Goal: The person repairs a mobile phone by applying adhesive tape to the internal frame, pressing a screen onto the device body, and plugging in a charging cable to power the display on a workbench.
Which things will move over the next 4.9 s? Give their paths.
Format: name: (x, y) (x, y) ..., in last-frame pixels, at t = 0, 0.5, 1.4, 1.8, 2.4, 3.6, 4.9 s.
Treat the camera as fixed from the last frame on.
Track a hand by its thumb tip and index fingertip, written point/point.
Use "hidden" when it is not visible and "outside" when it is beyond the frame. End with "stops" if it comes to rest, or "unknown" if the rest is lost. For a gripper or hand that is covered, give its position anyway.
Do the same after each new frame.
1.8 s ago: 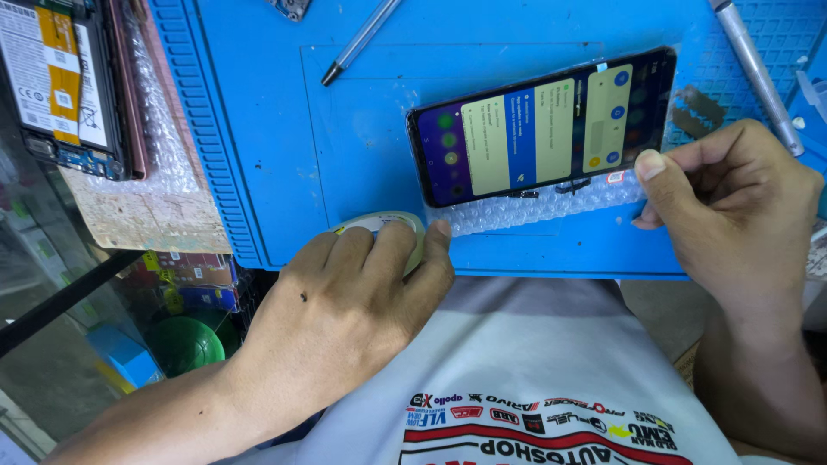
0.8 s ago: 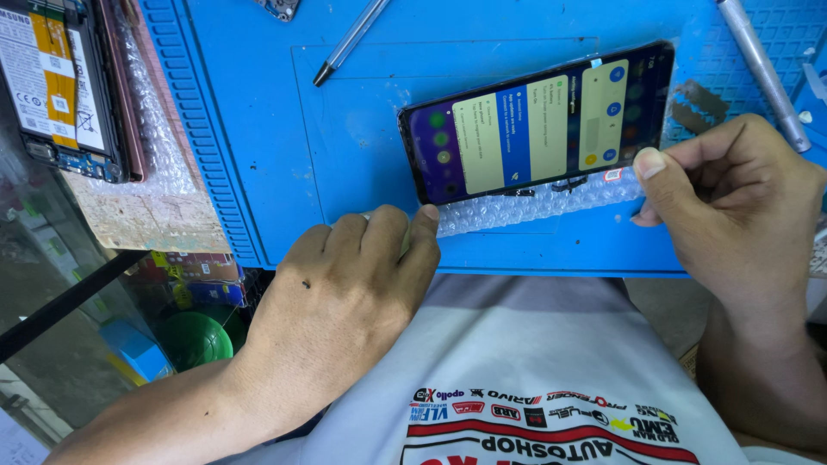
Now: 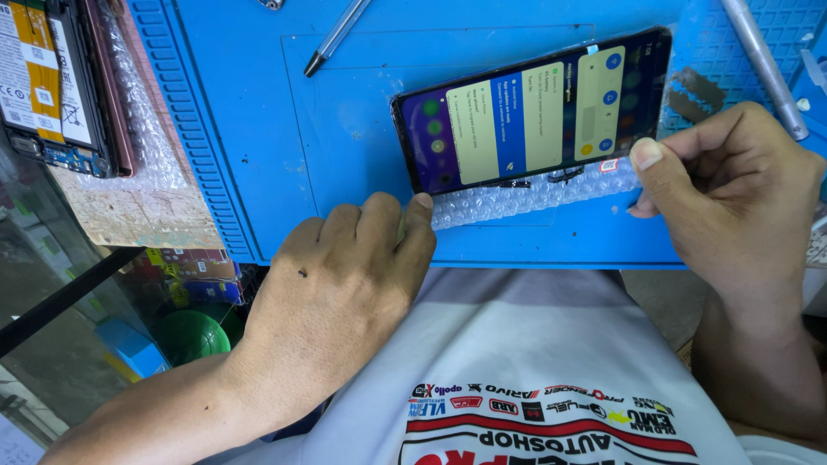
double-edge razor blade: (695, 96) (695, 96) (695, 96) (755, 16) (740, 38) (458, 145) outside
left hand: (391, 251)/(410, 202) (394, 256)/(410, 211) (399, 195)/(439, 150) (409, 204)/(433, 181) (411, 212)/(432, 168) (429, 206)/(415, 206) (455, 228)/(424, 123)
right hand: (646, 144)/(674, 152) (454, 262)/(449, 191) outside (788, 99)/outside (755, 91)/(775, 56) (475, 163)/(461, 137) (804, 107)/outside

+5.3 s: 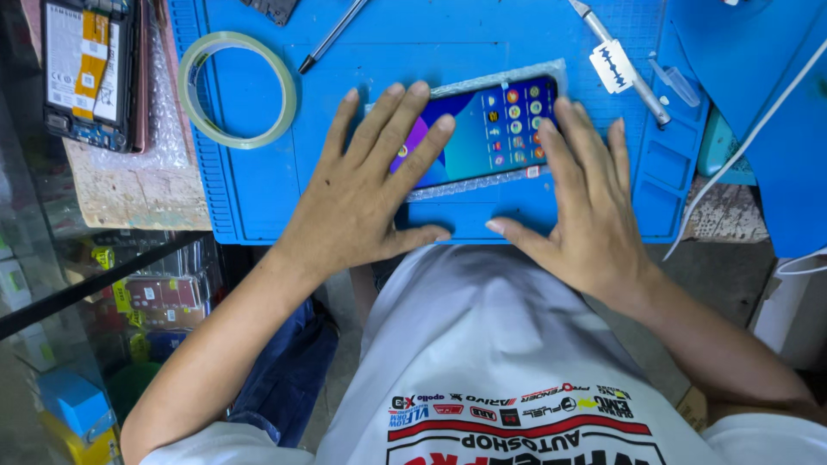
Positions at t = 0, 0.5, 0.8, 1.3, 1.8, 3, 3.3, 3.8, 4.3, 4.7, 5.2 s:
blue smartphone: (468, 134) (468, 169) (474, 187) (472, 174) (468, 166) (449, 161) (463, 148) (476, 144) (442, 175) (574, 210) (466, 116)
left hand: (451, 237)/(447, 119) (415, 219)/(441, 181) (416, 242)/(431, 196) (445, 206)/(447, 164) (442, 201)/(443, 167) (440, 190)/(456, 175) (417, 190)/(433, 143) (412, 179)/(432, 147) (428, 190)/(407, 162) (451, 213)/(411, 172) (458, 188)/(448, 139)
right hand: (494, 225)/(549, 125) (527, 230)/(584, 175) (533, 216)/(563, 170) (502, 205)/(492, 157) (507, 194)/(496, 155) (484, 179)/(459, 116) (515, 170)/(506, 131) (550, 175)/(572, 105) (485, 196)/(464, 145) (567, 203)/(588, 137) (610, 198)/(620, 179)

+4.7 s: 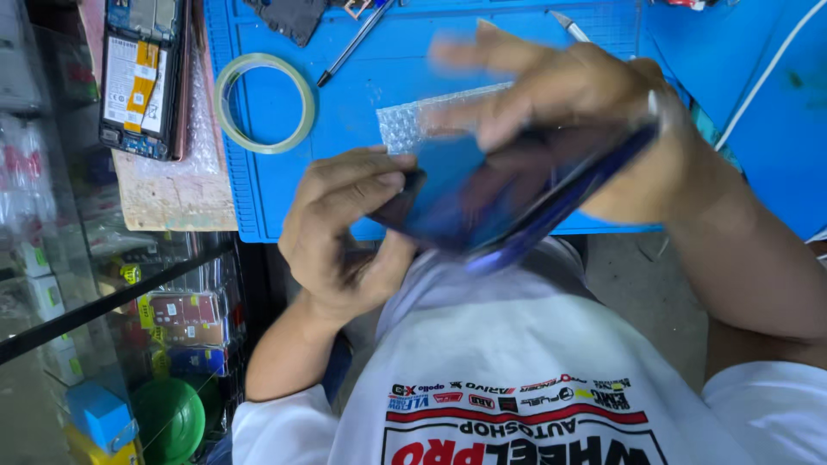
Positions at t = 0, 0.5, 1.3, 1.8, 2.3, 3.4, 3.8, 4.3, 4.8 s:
blue smartphone: (517, 187) (451, 111) (419, 103) stops
roll of clear tape: (264, 103) (264, 103) (332, 206) (382, 231) (413, 261) (334, 172) (332, 164) (324, 160) (324, 164)
left hand: (420, 202)/(377, 164) (435, 185)/(422, 140) (302, 245)/(309, 219) (417, 289)/(406, 267) (420, 318)/(432, 280) (337, 224)/(366, 177) (340, 212)/(367, 170) (334, 216)/(358, 165) (333, 216)/(352, 168)
right hand: (519, 186)/(526, 124) (583, 190)/(590, 171) (475, 204)/(473, 169) (427, 266)/(443, 222) (476, 257)/(478, 246) (512, 110)/(521, 110) (513, 105)/(524, 103) (514, 106)/(528, 103) (510, 108)/(524, 110)

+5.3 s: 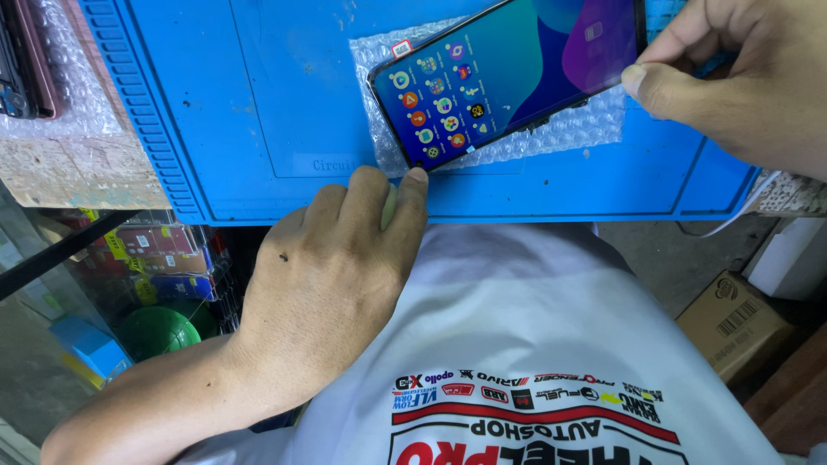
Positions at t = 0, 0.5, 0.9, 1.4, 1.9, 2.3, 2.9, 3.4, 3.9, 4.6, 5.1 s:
blue smartphone: (509, 71) (509, 71) (509, 71) (509, 71) (509, 71) (509, 71) (509, 71) (509, 71) (509, 71) (512, 62) (480, 142)
roll of clear tape: (389, 207) hidden hidden hidden hidden hidden hidden hidden (389, 230) (206, 124) (206, 124)
double-edge razor blade: outside outside outside outside outside (593, 62) (439, 192) (434, 188) (466, 188) (804, 26) (804, 26)
left hand: (379, 238)/(406, 172) (383, 229)/(392, 188) (395, 232)/(415, 181) (382, 240)/(414, 180) (386, 236)/(416, 174) (390, 227)/(416, 170) (421, 220)/(400, 140) (400, 215)/(397, 136) (388, 224)/(359, 164) (457, 191)/(467, 51) (419, 203)/(437, 151)
right hand: (637, 74)/(647, 75) (641, 82)/(697, 33) (464, 239)/(449, 150) (683, 79)/(725, 37) (695, 57)/(721, 35) (719, 47)/(731, 48) (459, 182)/(473, 171) (453, 171)/(476, 161) (513, 165)/(530, 151) (551, 173)/(571, 40) (552, 171)/(526, 113)

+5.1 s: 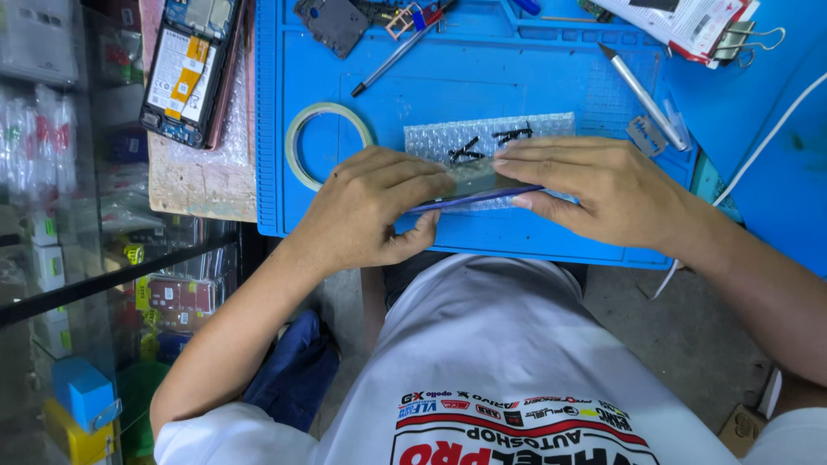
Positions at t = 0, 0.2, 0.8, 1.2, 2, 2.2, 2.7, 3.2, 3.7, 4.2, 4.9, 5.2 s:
blue smartphone: (476, 189) (475, 176) (465, 175) (460, 171) (477, 169) (477, 153) (483, 165) (481, 179) (482, 179) (481, 178) (494, 163) (474, 166)
left hand: (432, 217)/(448, 184) (434, 205)/(447, 177) (444, 197)/(442, 169) (442, 194)/(444, 162) (441, 184)/(445, 158) (434, 169)/(437, 144) (464, 181)/(458, 156) (470, 194)/(466, 167) (473, 194)/(473, 174) (467, 190)/(476, 172) (465, 181)/(471, 165) (462, 179)/(462, 145)
right hand: (521, 208)/(503, 169) (514, 199)/(491, 154) (499, 190)/(482, 161) (496, 195)/(473, 146) (513, 183)/(492, 139) (517, 164)/(496, 131) (511, 179)/(495, 150) (502, 197)/(485, 157) (492, 189)/(490, 172) (503, 175)/(492, 168) (523, 177)/(508, 138) (487, 188)/(480, 138)

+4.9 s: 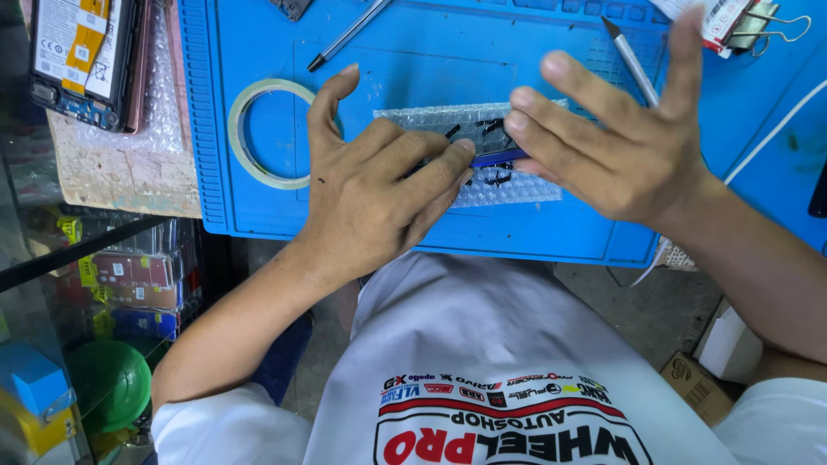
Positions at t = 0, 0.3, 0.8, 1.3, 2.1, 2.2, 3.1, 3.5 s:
blue smartphone: (491, 155) (469, 158) (444, 168) (441, 169) (459, 152) (454, 173) (496, 181) (496, 181)
roll of clear tape: (282, 133) (282, 133) (282, 133) (282, 133) (282, 133) (282, 133) (366, 236) (423, 287)
left hand: (459, 174)/(466, 157) (456, 172)/(458, 134) (422, 191)/(422, 160) (420, 189)/(429, 165) (421, 190)/(437, 176) (414, 195)/(440, 177) (294, 263)/(326, 239) (339, 282)/(382, 276)
right hand: (519, 169)/(505, 126) (480, 181)/(475, 126) (477, 186)/(461, 148) (475, 164)/(450, 149) (502, 174)/(492, 171) (509, 172)/(504, 162) (502, 307)/(535, 223) (497, 295)/(523, 240)

